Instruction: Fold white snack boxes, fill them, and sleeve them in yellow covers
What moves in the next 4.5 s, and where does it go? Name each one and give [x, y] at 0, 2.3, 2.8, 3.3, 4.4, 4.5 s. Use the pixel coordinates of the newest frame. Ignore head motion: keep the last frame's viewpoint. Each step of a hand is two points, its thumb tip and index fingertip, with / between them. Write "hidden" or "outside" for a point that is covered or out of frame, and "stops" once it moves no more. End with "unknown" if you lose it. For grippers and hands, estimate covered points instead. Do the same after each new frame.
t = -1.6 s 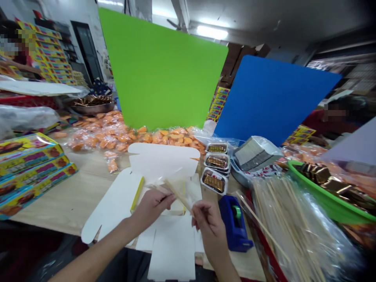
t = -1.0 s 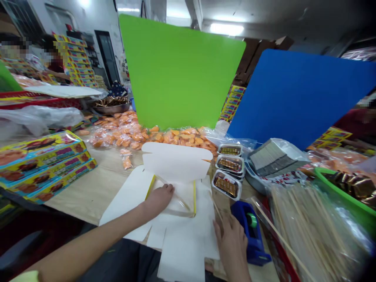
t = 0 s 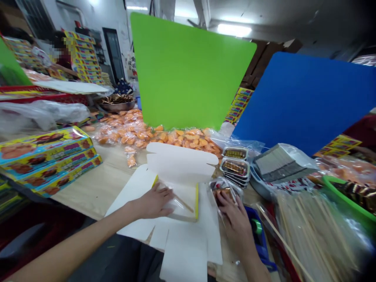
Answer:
foil tray with brown grill: [225, 193] hidden hidden [188, 205] [189, 208] [189, 208]
orange piece in clear wrapper: hidden hidden hidden [120, 193] [164, 198] [173, 195]
orange piece in clear wrapper: hidden hidden hidden [100, 183] [144, 183] [155, 194]
orange piece in clear wrapper: hidden hidden hidden [90, 202] [135, 193] [142, 194]
left hand: [171, 211]/[175, 199] [138, 138]/[135, 137] [130, 138]/[126, 139] [102, 194]/[111, 186] [146, 186]/[143, 184] [150, 187]/[146, 184]

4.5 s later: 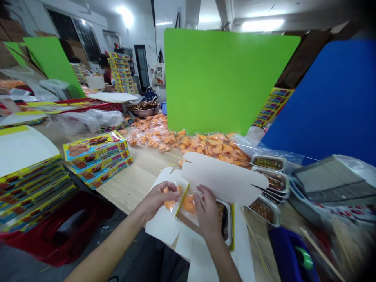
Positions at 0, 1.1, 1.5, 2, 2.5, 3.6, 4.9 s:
yellow printed snack box with white inside: [207, 211] [207, 211] [203, 211] [201, 214] [199, 221] [203, 205] [204, 203]
orange piece in clear wrapper: [199, 204] [211, 221] [211, 221] [211, 221] hidden hidden hidden
orange piece in clear wrapper: [188, 203] [199, 210] [199, 210] [199, 210] hidden hidden hidden
orange piece in clear wrapper: [170, 199] [174, 191] [174, 191] [174, 191] [174, 191] hidden hidden
left hand: [177, 193]/[173, 189] [188, 172]/[179, 155] [193, 185]/[193, 175] [188, 209]/[193, 192] [178, 220]/[192, 206] [190, 189]/[191, 195] [185, 181]/[182, 170]
right hand: [198, 195]/[198, 189] [248, 209]/[258, 202] [241, 203]/[238, 197] [235, 225]/[236, 209] [227, 251]/[225, 222] [243, 199]/[231, 196] [239, 212]/[234, 201]

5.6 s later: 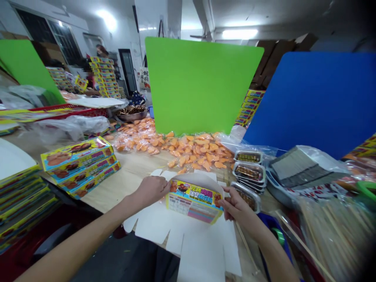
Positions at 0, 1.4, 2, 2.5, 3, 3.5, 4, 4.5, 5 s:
left hand: [170, 184]/[162, 193] [169, 185]/[162, 193] [170, 185]/[162, 193] [170, 187]/[162, 196] [168, 187]/[162, 196] [168, 188]/[162, 196] [168, 190]/[168, 186] [178, 192]/[178, 188] [174, 202]/[180, 188]
right hand: [219, 198]/[218, 192] [219, 188]/[227, 200] [221, 189]/[217, 192] [221, 187]/[219, 194] [221, 188]/[214, 183] [222, 189]/[215, 185] [221, 212]/[217, 200] [219, 204]/[219, 201] [217, 215]/[215, 202]

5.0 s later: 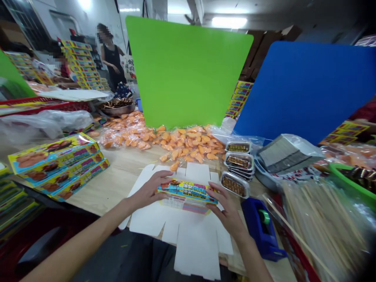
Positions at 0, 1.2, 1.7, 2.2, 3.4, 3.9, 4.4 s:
yellow printed snack box with white inside: [187, 194] [193, 198] [194, 198] [195, 199] [199, 189] [180, 165] [53, 142]
left hand: [167, 196]/[173, 181] [183, 197]/[196, 193] [183, 199]/[196, 195] [190, 199]/[196, 189] [191, 198]/[195, 198] [161, 188]/[169, 182] [60, 159]/[70, 153]
right hand: [210, 204]/[208, 191] [282, 241]/[276, 234] [277, 238]/[273, 242] [279, 258]/[276, 261] [199, 187]/[211, 194] unknown

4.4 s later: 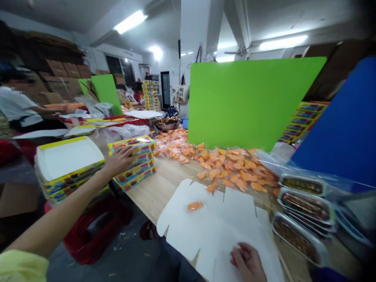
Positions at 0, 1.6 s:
left hand: [135, 160]/[140, 157] [178, 199]/[176, 192]

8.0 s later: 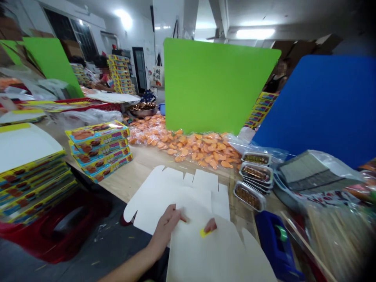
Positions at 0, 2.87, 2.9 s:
white cardboard box blank: [203, 247] [190, 219] [186, 212]
left hand: [180, 210]/[185, 223] [179, 192]/[179, 191] [176, 187]/[176, 186]

